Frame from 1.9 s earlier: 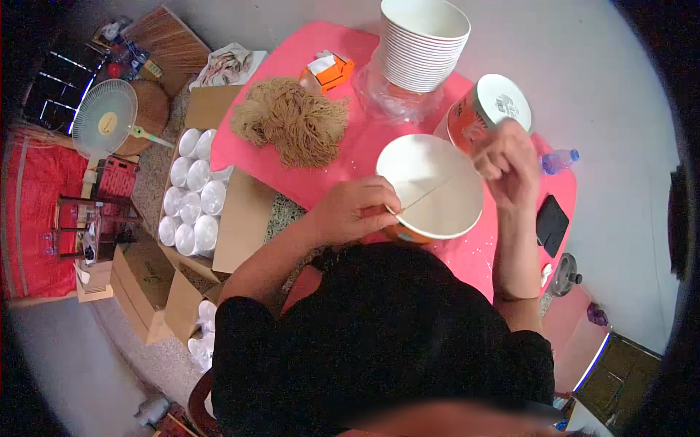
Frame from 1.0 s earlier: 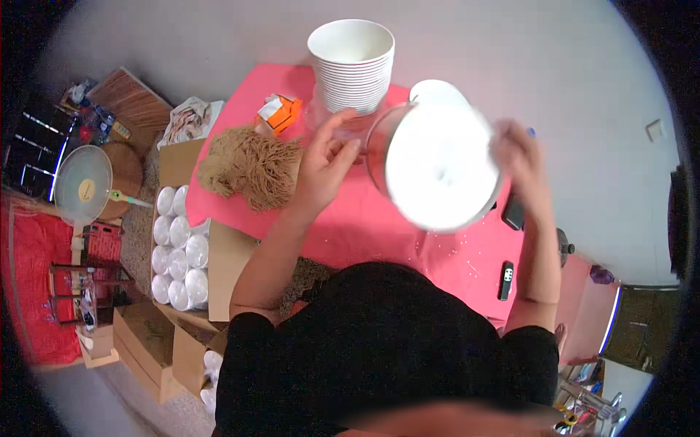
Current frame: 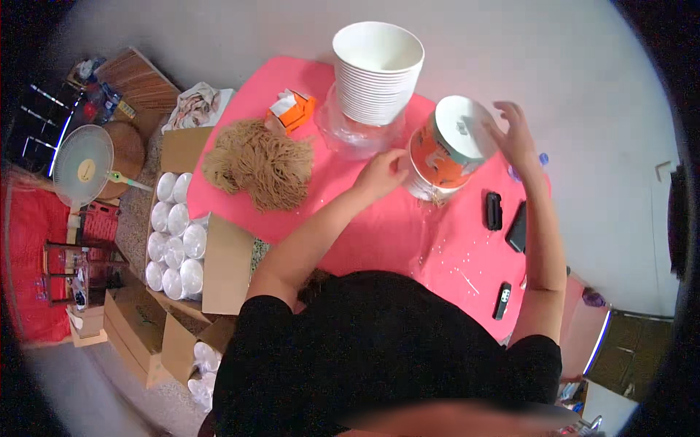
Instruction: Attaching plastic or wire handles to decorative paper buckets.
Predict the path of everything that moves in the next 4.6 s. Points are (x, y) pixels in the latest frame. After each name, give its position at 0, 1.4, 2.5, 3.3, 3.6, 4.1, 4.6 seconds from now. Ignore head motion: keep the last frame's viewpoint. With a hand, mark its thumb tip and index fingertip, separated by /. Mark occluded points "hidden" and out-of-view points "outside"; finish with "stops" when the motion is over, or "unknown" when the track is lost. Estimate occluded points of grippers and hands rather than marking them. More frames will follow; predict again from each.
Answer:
orange printed paper bucket: (378, 49) (385, 223) (377, 189) (379, 186) (371, 213) (369, 235) (368, 226)
piece of brown twine: hidden hidden hidden hidden (347, 221) (356, 225) (321, 219)
left hand: (406, 174)/(404, 147) (299, 185)/(299, 184) (358, 223)/(366, 224) (343, 230)/(343, 231) (343, 224)/(342, 223) (355, 229)/(351, 226) (366, 238)/(362, 232)
right hand: (486, 121)/(496, 104) (417, 215)/(417, 209) (385, 207)/(378, 197) (383, 224)/(383, 212) (391, 207)/(385, 203) (400, 227)/(384, 213) (381, 233)/(369, 209)

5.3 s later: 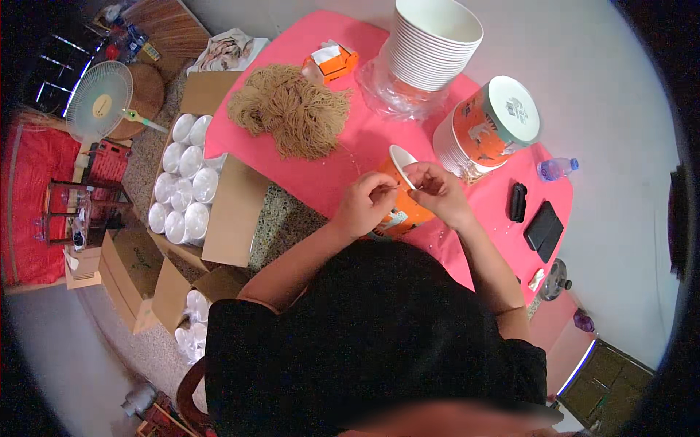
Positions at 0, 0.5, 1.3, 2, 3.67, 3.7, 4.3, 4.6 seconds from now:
orange printed paper bucket: (401, 193) (399, 193) (405, 188) (418, 187) (421, 194) stops
piece of brown twine: (355, 166) (357, 165) (354, 169) (345, 180) (397, 215) (398, 213) (405, 201) (401, 199)
left hand: (393, 193)/(391, 187) (389, 195)/(386, 189) (391, 200)/(393, 190) (381, 217)/(383, 206) (384, 188)/(383, 187) (385, 189)/(385, 188) (394, 198)/(392, 200) (393, 200)/(392, 203)
right hand: (413, 197)/(406, 170) (407, 196)/(401, 173) (402, 200)/(397, 177) (393, 216)/(390, 214) (427, 222)/(428, 217) (425, 222)/(426, 217) (419, 199)/(421, 193) (414, 207)/(417, 202)

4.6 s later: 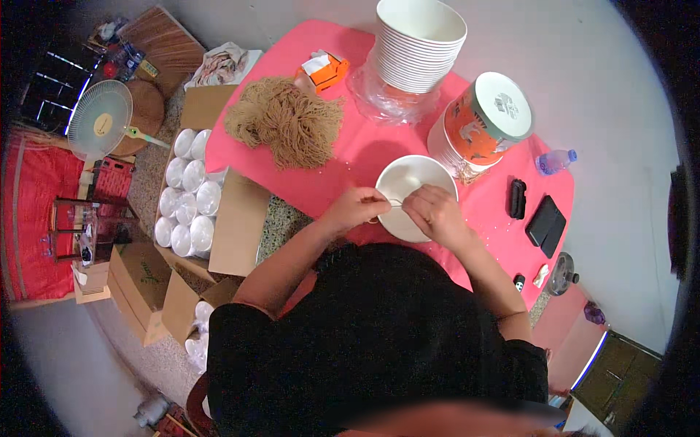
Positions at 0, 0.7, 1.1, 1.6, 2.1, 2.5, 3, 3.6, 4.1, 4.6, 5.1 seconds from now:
orange printed paper bucket: (416, 198) (416, 198) (416, 195) (418, 195) (417, 196) (415, 192) (414, 192) (414, 193) (416, 203) (428, 208) (429, 201)
piece of brown twine: (396, 203) (385, 204) (387, 196) (387, 201) (387, 198) (389, 199) (384, 199) (394, 198) (417, 172) (421, 163) (397, 176)
left hand: (388, 205)/(388, 207) (386, 210)/(386, 209) (385, 203)/(384, 199) (382, 199)/(380, 199) (380, 198)/(382, 195) (380, 199)/(379, 195) (376, 199)/(376, 197) (387, 204)/(387, 200) (378, 211)/(373, 209) (420, 188)/(432, 178) (379, 193)/(387, 203)
right hand: (409, 211)/(411, 206) (391, 203)/(393, 201) (390, 195)/(392, 205) (390, 201)/(392, 198) (394, 199)/(394, 199) (394, 204)/(398, 202) (395, 200)/(396, 199) (398, 201)/(400, 204) (443, 161)/(438, 164) (435, 91)/(424, 96) (418, 137)/(414, 122)

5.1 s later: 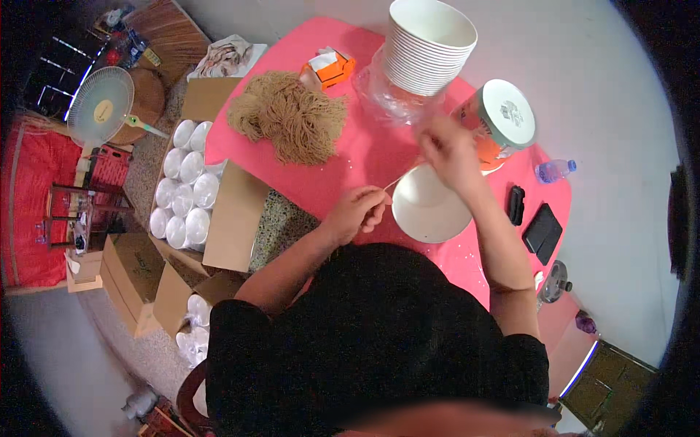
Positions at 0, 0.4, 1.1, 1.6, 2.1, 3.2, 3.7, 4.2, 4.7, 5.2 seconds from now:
orange printed paper bucket: (431, 203) (448, 222) (457, 217) (437, 181) (440, 178) (397, 204) (414, 168) (414, 201) (424, 207) (429, 207)
piece of brown twine: (400, 177) (419, 194) (488, 182) (468, 177) (465, 191) (415, 190) (432, 167) (422, 197) hidden hidden
left hand: (381, 193)/(388, 203) (409, 216)/(409, 211) (424, 238)/(446, 187) (390, 205)/(404, 174) (391, 200)/(408, 165) (381, 183)/(378, 177) (393, 201)/(384, 166) (363, 207)/(368, 202) (369, 211)/(379, 205) (377, 211)/(379, 205)
right hand: (423, 139)/(420, 124) (428, 186)/(428, 183) (507, 167)/(503, 155) (451, 224)/(453, 219) (447, 229)/(452, 224) (409, 192)/(410, 193) (396, 197)/(397, 186) (429, 204)/(426, 196) (431, 190)/(427, 185) (433, 197)/(433, 193)

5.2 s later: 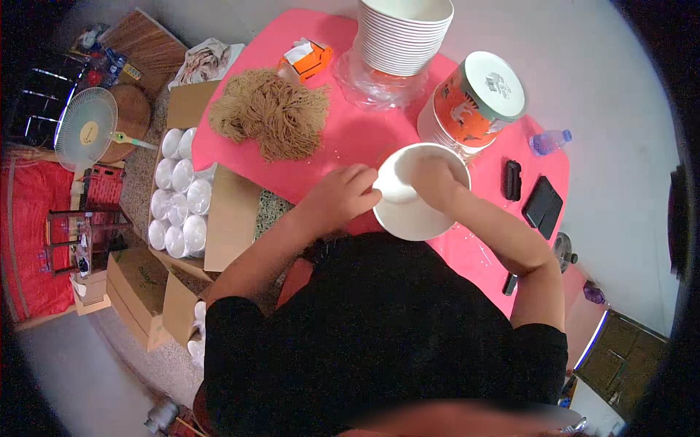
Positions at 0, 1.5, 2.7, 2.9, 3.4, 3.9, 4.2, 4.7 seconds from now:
orange printed paper bucket: (420, 191) (427, 158) (427, 159) (429, 160) (432, 162) (432, 161) (427, 163) (419, 153)
piece of brown twine: hidden (411, 194) (401, 206) (401, 209) (404, 210) hidden hidden hidden
left hand: (367, 200)/(368, 194) (357, 203)/(372, 192) (357, 204)/(374, 193) (358, 206)/(375, 194) (359, 208)/(377, 195) (360, 208)/(378, 197) (362, 200)/(375, 189) (381, 167)/(387, 156)
right hand: (426, 179)/(425, 175) (408, 204)/(406, 200) (412, 208)/(408, 205) (412, 210)/(412, 205) (417, 213)/(420, 206) (414, 214)/(418, 209) (411, 218)/(406, 211) (415, 200)/(405, 196)

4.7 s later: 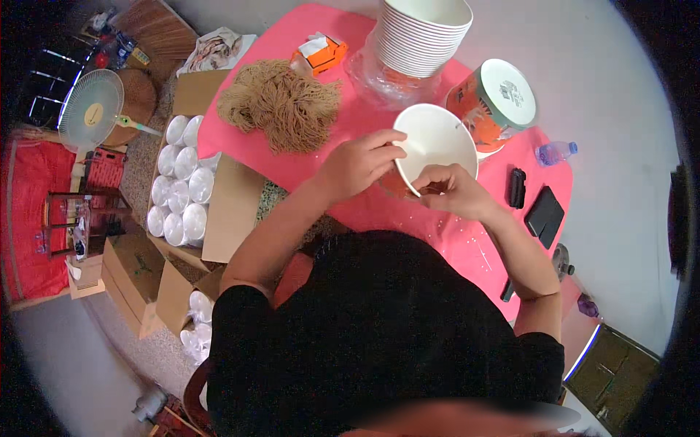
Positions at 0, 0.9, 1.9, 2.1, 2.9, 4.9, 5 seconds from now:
orange printed paper bucket: (431, 153) (426, 155) (418, 170) stops
piece of brown twine: hidden (400, 175) (400, 144) (393, 153) (406, 156) (392, 155) (391, 154)
left hand: (392, 165)/(399, 154) (396, 172)/(393, 167) (390, 152)/(395, 161) (383, 148)/(392, 151) (394, 148)/(400, 165) (387, 160)/(387, 154) (385, 156)/(386, 152)
right hand: (423, 200)/(414, 195) (406, 181)/(401, 175) (404, 137)/(401, 127) (408, 152)/(406, 146) (409, 159)/(410, 152) (396, 156)/(398, 166) (395, 155)/(399, 167)

